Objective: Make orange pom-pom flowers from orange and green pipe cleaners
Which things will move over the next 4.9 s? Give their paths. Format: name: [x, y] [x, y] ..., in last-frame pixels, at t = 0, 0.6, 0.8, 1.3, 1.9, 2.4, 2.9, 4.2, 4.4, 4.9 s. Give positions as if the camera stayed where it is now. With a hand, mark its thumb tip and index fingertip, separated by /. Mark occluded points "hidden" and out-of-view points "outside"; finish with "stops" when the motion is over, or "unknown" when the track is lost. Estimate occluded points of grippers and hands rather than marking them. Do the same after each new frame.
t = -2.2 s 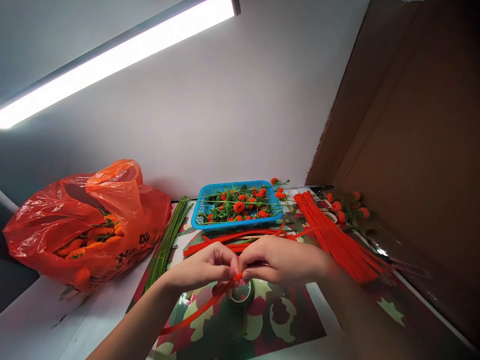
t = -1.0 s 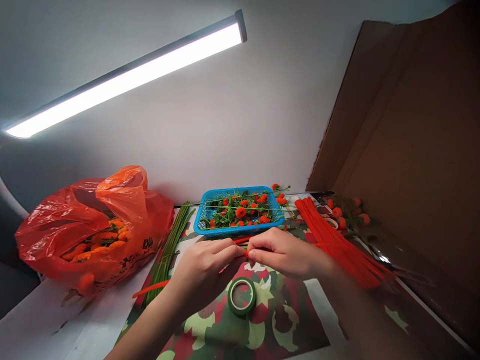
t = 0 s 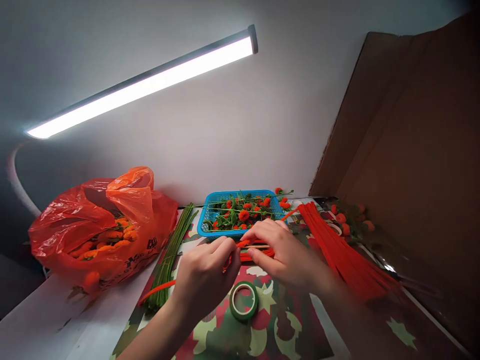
long orange pipe cleaner: [241, 245] [242, 249] [242, 249] [242, 255] [246, 249] [275, 240] [254, 241] [243, 230] [243, 228] [246, 240]
wooden stick: hidden hidden hidden hidden hidden hidden hidden [237, 207] [236, 206] [244, 214]
left hand: [235, 248]/[230, 265] [237, 251]/[233, 268] [237, 252]/[234, 271] [242, 249]/[234, 268] [242, 255]/[240, 264] [235, 251]/[222, 266] [239, 240]/[247, 244] [230, 231]/[228, 228] [226, 224]/[219, 236] [225, 235]/[222, 241]
right hand: [249, 249]/[244, 253] [248, 245]/[249, 257] [247, 248]/[248, 258] [247, 250]/[246, 258] [252, 246]/[257, 257] [328, 224]/[329, 230] [260, 247]/[264, 257] [252, 229]/[267, 246] [252, 228]/[264, 245] [256, 238]/[265, 252]

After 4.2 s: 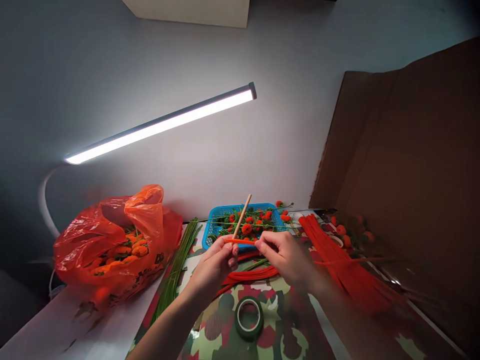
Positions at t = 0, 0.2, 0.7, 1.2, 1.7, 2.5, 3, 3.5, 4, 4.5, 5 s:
long orange pipe cleaner: [247, 242] [247, 240] [251, 252] [249, 272] [241, 255] [244, 260] [236, 247] [240, 245] [252, 270] [253, 274] [241, 243]
wooden stick: [241, 220] [240, 219] [248, 227] [249, 228] [249, 229] [265, 249] [252, 231] [254, 235] [263, 252] [274, 273] [251, 235]
left hand: [236, 244]/[233, 241] [231, 237]/[225, 249] [232, 247]/[228, 253] [249, 270]/[244, 281] [233, 245]/[224, 259] [240, 255]/[232, 269] [229, 244]/[223, 258] [234, 245]/[227, 261] [250, 265]/[239, 279] [249, 268]/[237, 281] [234, 248]/[230, 266]
right hand: [256, 241]/[270, 257] [256, 240]/[268, 256] [260, 250]/[268, 263] [252, 265]/[259, 276] [248, 261]/[255, 277] [252, 264]/[255, 273] [246, 256]/[254, 274] [248, 259]/[267, 273] [258, 265]/[275, 275] [259, 270]/[267, 276] [247, 248]/[259, 262]

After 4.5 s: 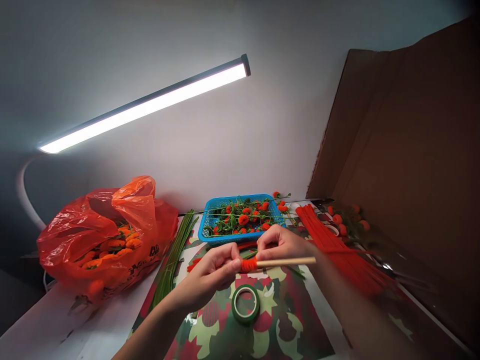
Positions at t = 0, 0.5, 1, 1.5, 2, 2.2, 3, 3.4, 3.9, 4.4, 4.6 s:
long orange pipe cleaner: [248, 265] [236, 234] [241, 248] [243, 263] [236, 244] [236, 232] [238, 235] [243, 265] [241, 245] [241, 259] [240, 244]
wooden stick: [270, 263] [247, 226] [246, 246] [258, 261] [241, 241] [246, 225] [249, 228] [257, 264] [253, 239] [250, 257] [248, 241]
left hand: [244, 259]/[233, 272] [229, 240]/[226, 257] [234, 249]/[226, 267] [238, 261]/[221, 281] [229, 246]/[219, 265] [228, 236]/[223, 255] [228, 239]/[223, 259] [236, 263]/[223, 284] [231, 246]/[225, 266] [234, 259]/[222, 279] [232, 247]/[228, 264]
right hand: [254, 261]/[263, 266] [242, 239]/[255, 253] [248, 244]/[265, 253] [249, 251]/[259, 257] [245, 241]/[258, 252] [243, 237]/[245, 250] [248, 239]/[248, 251] [253, 251]/[255, 255] [251, 244]/[250, 246] [253, 252]/[251, 256] [251, 236]/[250, 243]

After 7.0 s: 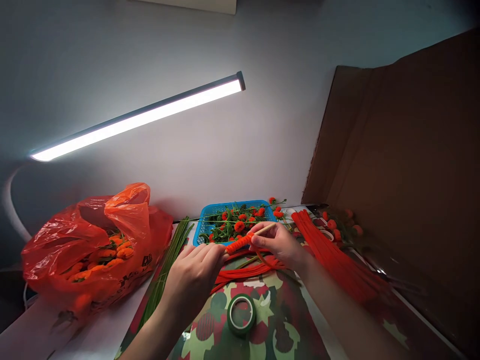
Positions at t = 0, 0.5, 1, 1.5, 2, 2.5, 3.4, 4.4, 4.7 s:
left hand: [225, 255]/[222, 261] [223, 256]/[227, 260] [224, 255]/[226, 260] [227, 257]/[228, 260] [224, 255]/[226, 256] [225, 255]/[226, 258] [224, 254]/[226, 256] [224, 255]/[220, 264] [226, 256]/[221, 271]
right hand: [251, 240]/[251, 236] [251, 240]/[252, 238] [251, 238]/[252, 239] [253, 236]/[257, 251] [251, 235]/[253, 236] [252, 234]/[252, 238] [249, 235]/[253, 239] [246, 235]/[251, 244] [246, 238]/[251, 247]

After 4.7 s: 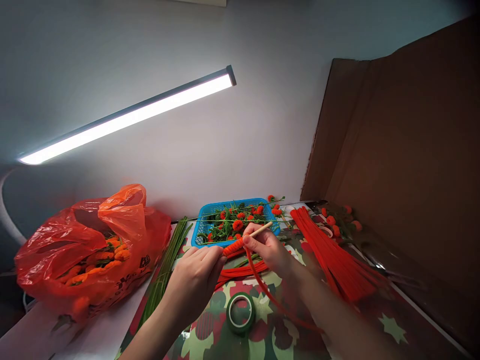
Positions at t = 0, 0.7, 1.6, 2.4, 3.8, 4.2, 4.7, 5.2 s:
long orange pipe cleaner: [235, 246] [233, 243] [238, 251] [240, 260] [236, 257] [240, 283] [232, 252] [233, 251]
wooden stick: [246, 239] [244, 237] [247, 248] [248, 257] [251, 250] [260, 282] [240, 248] [247, 243]
left hand: [223, 256]/[218, 271] [217, 253]/[214, 258] [220, 257]/[216, 262] [228, 264]/[222, 281] [225, 264]/[217, 281] [229, 282]/[213, 296] [221, 257]/[211, 273] [220, 255]/[213, 269]
right hand: [243, 237]/[248, 246] [243, 238]/[245, 236] [248, 252]/[247, 248] [246, 256]/[246, 262] [251, 251]/[251, 239] [252, 283]/[249, 279] [245, 243]/[241, 250] [241, 257]/[241, 258]

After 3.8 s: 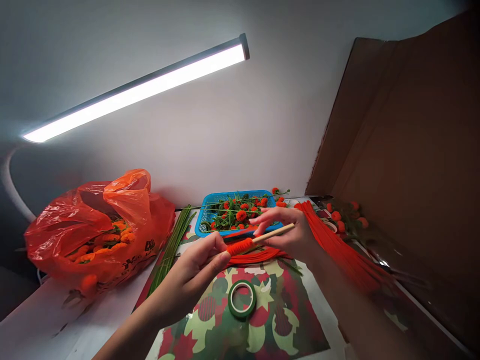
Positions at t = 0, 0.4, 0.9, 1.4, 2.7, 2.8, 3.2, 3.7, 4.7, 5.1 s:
long orange pipe cleaner: [240, 246] [243, 271] [236, 240] [237, 239] [229, 227] [234, 233] [237, 245] [238, 231] [235, 248] [235, 233]
wooden stick: [256, 240] [264, 271] [244, 237] [252, 233] [242, 220] [247, 226] [247, 242] [249, 225] [244, 246] [244, 228]
left hand: [229, 252]/[220, 268] [233, 270]/[216, 282] [225, 245]/[215, 260] [224, 243]/[217, 256] [213, 233]/[208, 247] [218, 237]/[211, 251] [227, 247]/[218, 260] [226, 237]/[220, 256] [227, 252]/[214, 272] [226, 240]/[216, 261]
right hand: [256, 241]/[256, 228] [256, 272]/[253, 268] [249, 233]/[245, 239] [245, 246]/[245, 247] [252, 229]/[265, 248] [251, 236]/[267, 249] [252, 239]/[269, 246] [250, 235]/[267, 243] [246, 239]/[258, 245] [249, 227]/[259, 241]

